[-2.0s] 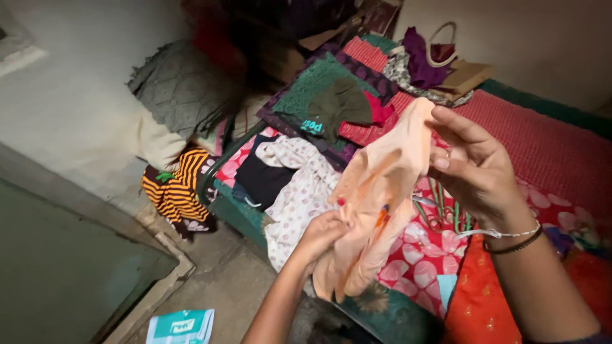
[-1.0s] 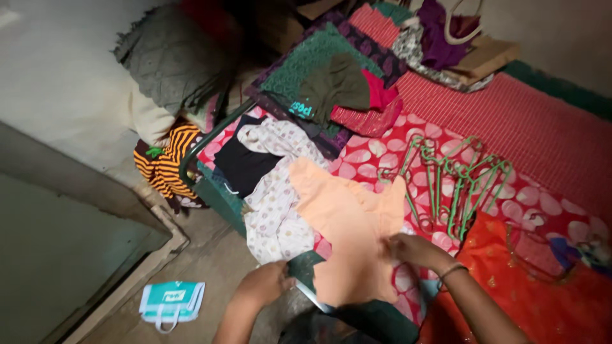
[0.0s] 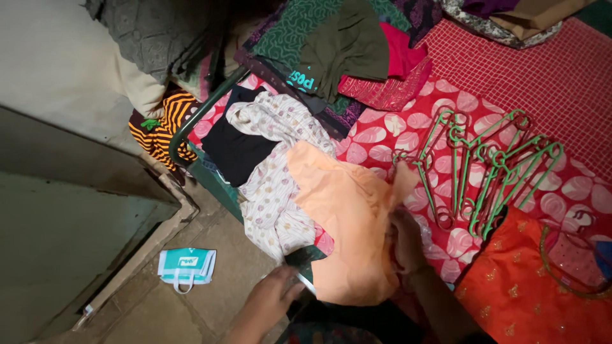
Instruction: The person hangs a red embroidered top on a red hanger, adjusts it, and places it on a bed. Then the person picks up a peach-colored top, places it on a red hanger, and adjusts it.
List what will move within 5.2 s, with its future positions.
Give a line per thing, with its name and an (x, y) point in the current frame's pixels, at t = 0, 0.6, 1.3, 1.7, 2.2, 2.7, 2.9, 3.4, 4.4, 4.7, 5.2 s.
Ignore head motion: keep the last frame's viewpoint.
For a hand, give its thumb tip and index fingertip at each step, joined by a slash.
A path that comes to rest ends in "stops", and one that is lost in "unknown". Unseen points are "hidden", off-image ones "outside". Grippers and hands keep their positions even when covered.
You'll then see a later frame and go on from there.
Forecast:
peach-colored top: (346, 225) (331, 206) (359, 270) (327, 289) (309, 320) (257, 286) (241, 327) (216, 299) outside outside (146, 306)
left hand: (302, 285)/(294, 269) (349, 233)/(340, 234) outside (249, 298)/(225, 268) (265, 287)/(275, 265) (169, 304)/(158, 284) outside/(164, 325) outside/(174, 316) outside (134, 327)/(103, 307) (68, 325)/(62, 324)
right hand: (393, 216)/(394, 222) (385, 249)/(386, 243) (342, 262)/(333, 243) (329, 259)/(318, 238) (280, 264)/(270, 242) (215, 286)/(212, 273) (218, 288)/(216, 278) (227, 283)/(228, 274) outside outside (207, 240)/(193, 223)

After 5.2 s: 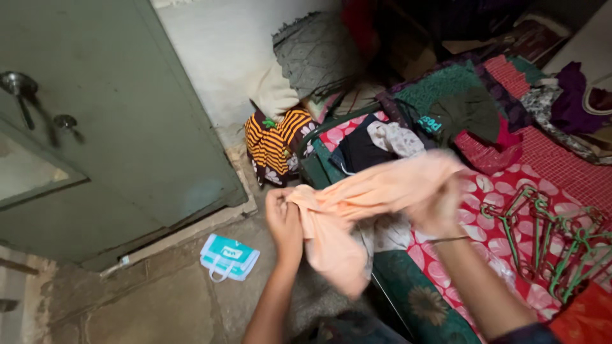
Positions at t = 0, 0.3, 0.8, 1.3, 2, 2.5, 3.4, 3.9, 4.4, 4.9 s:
peach-colored top: (359, 203) (360, 207) (341, 227) (342, 215) (373, 211) (356, 205) (333, 267) (342, 234) (322, 225) (347, 222)
left hand: (290, 196)/(291, 192) (250, 210)/(251, 201) (199, 229)/(207, 216) (193, 229)/(194, 221) (250, 223)/(241, 211) (349, 225)/(346, 211) (319, 224)/(323, 214) (228, 251)/(231, 240) (217, 204)/(217, 183) (291, 200)/(298, 202)
right hand: (441, 164)/(415, 158) (464, 172)/(433, 173) (479, 173)/(464, 159) (470, 170)/(453, 164) (450, 168)/(440, 155) (383, 211)/(376, 199) (343, 248)/(342, 245) (434, 180)/(419, 177) (440, 194)/(428, 186) (406, 214)/(417, 205)

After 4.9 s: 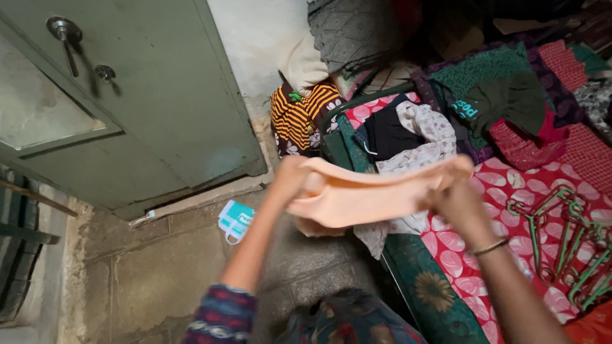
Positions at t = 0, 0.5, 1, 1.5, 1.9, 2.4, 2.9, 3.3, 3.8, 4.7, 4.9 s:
peach-colored top: (363, 196) (362, 218) (401, 194) (468, 211) (513, 215) (502, 223) (491, 249) (483, 247) (476, 247) (519, 219) (488, 207)
red plastic hanger: (547, 227) (547, 227) (547, 227) (547, 227) (547, 227) (547, 227) (547, 227) (547, 227) (552, 225) (565, 178) (538, 177)
left hand: (311, 168)/(318, 172) (343, 178)/(343, 171) (353, 224)/(353, 213) (327, 175)/(332, 178) (363, 177)/(359, 173) (377, 141)/(383, 143) (438, 229)/(435, 230) (429, 236)/(432, 236) (426, 227)/(420, 230) (496, 186)/(493, 180) (489, 179)/(481, 166)
right hand: (426, 194)/(439, 187) (402, 176)/(396, 175) (442, 168)/(433, 152) outside outside outside (562, 271)/(561, 265) (521, 256)/(521, 254) (543, 257)/(538, 257) (562, 246)/(545, 229) (503, 219)/(502, 222)

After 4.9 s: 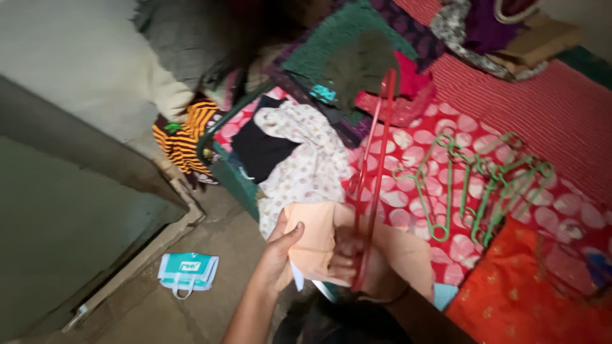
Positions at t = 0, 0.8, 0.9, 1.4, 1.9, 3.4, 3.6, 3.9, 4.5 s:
peach-colored top: (323, 241) (191, 274) (172, 282) (121, 318) (118, 337) (134, 319) (143, 321) (145, 329) outside
red plastic hanger: (373, 177) (213, 156) (202, 176) (120, 221) (144, 199) (254, 139) (273, 123) (236, 150) (247, 197)
left hand: (301, 224)/(301, 201) (143, 282)/(143, 241) (117, 294)/(121, 250) (89, 329)/(98, 283) outside/(76, 312) outside outside outside outside/(9, 284)
right hand: (351, 237)/(350, 242) (225, 227)/(211, 215) (216, 241)/(205, 228) (161, 305)/(145, 296) (172, 288)/(167, 287) (268, 215)/(256, 206) (280, 201)/(268, 192) (260, 209)/(252, 203) (242, 286)/(241, 250)

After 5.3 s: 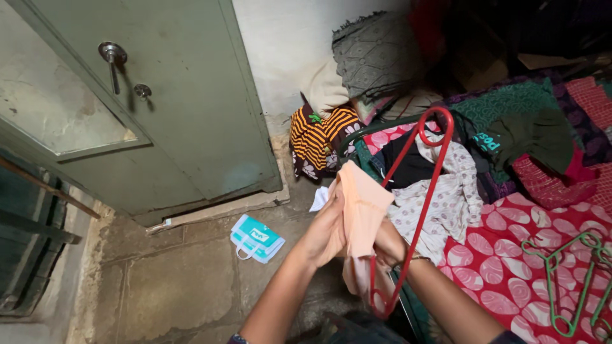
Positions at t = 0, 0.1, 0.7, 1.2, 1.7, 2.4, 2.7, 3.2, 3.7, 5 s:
peach-colored top: (361, 218) (360, 221) (304, 215) (326, 266) (386, 234) (409, 234) (407, 234) (390, 242) (382, 250) (322, 233)
red plastic hanger: (406, 205) (405, 208) (506, 233) (341, 232) (489, 209) (542, 246) (543, 248) (534, 247) (516, 217) (429, 242)
left hand: (339, 193)/(357, 179) (337, 197)/(353, 182) (290, 200)/(284, 176) (352, 220)/(361, 210) (342, 232)/(347, 224) (314, 222)/(320, 222) (330, 238)/(337, 235) (315, 241)/(327, 238) (298, 215)/(357, 221) (273, 188)/(323, 190)
right hand: (356, 215)/(347, 211) (358, 215)/(348, 212) (472, 188)/(465, 173) (349, 226)/(349, 226) (436, 194)/(421, 195) (527, 195)/(508, 196) (513, 196)/(504, 201) (489, 206)/(486, 212) (472, 215)/(469, 222) (462, 240)/(459, 233)

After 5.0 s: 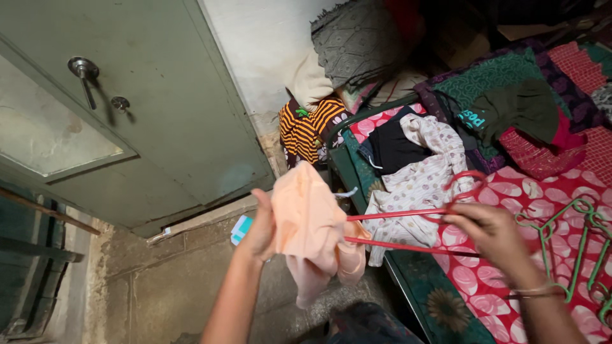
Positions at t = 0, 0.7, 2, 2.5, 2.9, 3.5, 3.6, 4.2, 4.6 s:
peach-colored top: (311, 229) (316, 219) (317, 248) (317, 244) (316, 243) (317, 239) (320, 240) (329, 243) (337, 251)
red plastic hanger: (421, 226) (412, 214) (392, 214) (384, 225) (392, 221) (406, 192) (404, 193) (399, 196) (396, 200)
left hand: (255, 191)/(309, 185) (267, 196)/(289, 189) (320, 207)/(318, 201) (327, 201)/(329, 200) (298, 214)/(300, 208) (311, 206)/(309, 204) (314, 207)/(313, 204) (319, 215)/(317, 213) (326, 225)/(322, 221)
right hand: (452, 220)/(449, 213) (439, 207)/(435, 201) (415, 211)/(413, 207) (394, 220)/(393, 215) (407, 216)/(405, 210) (359, 231)/(355, 219) (353, 224)/(346, 217) (356, 221)/(345, 222) (356, 220)/(347, 207)

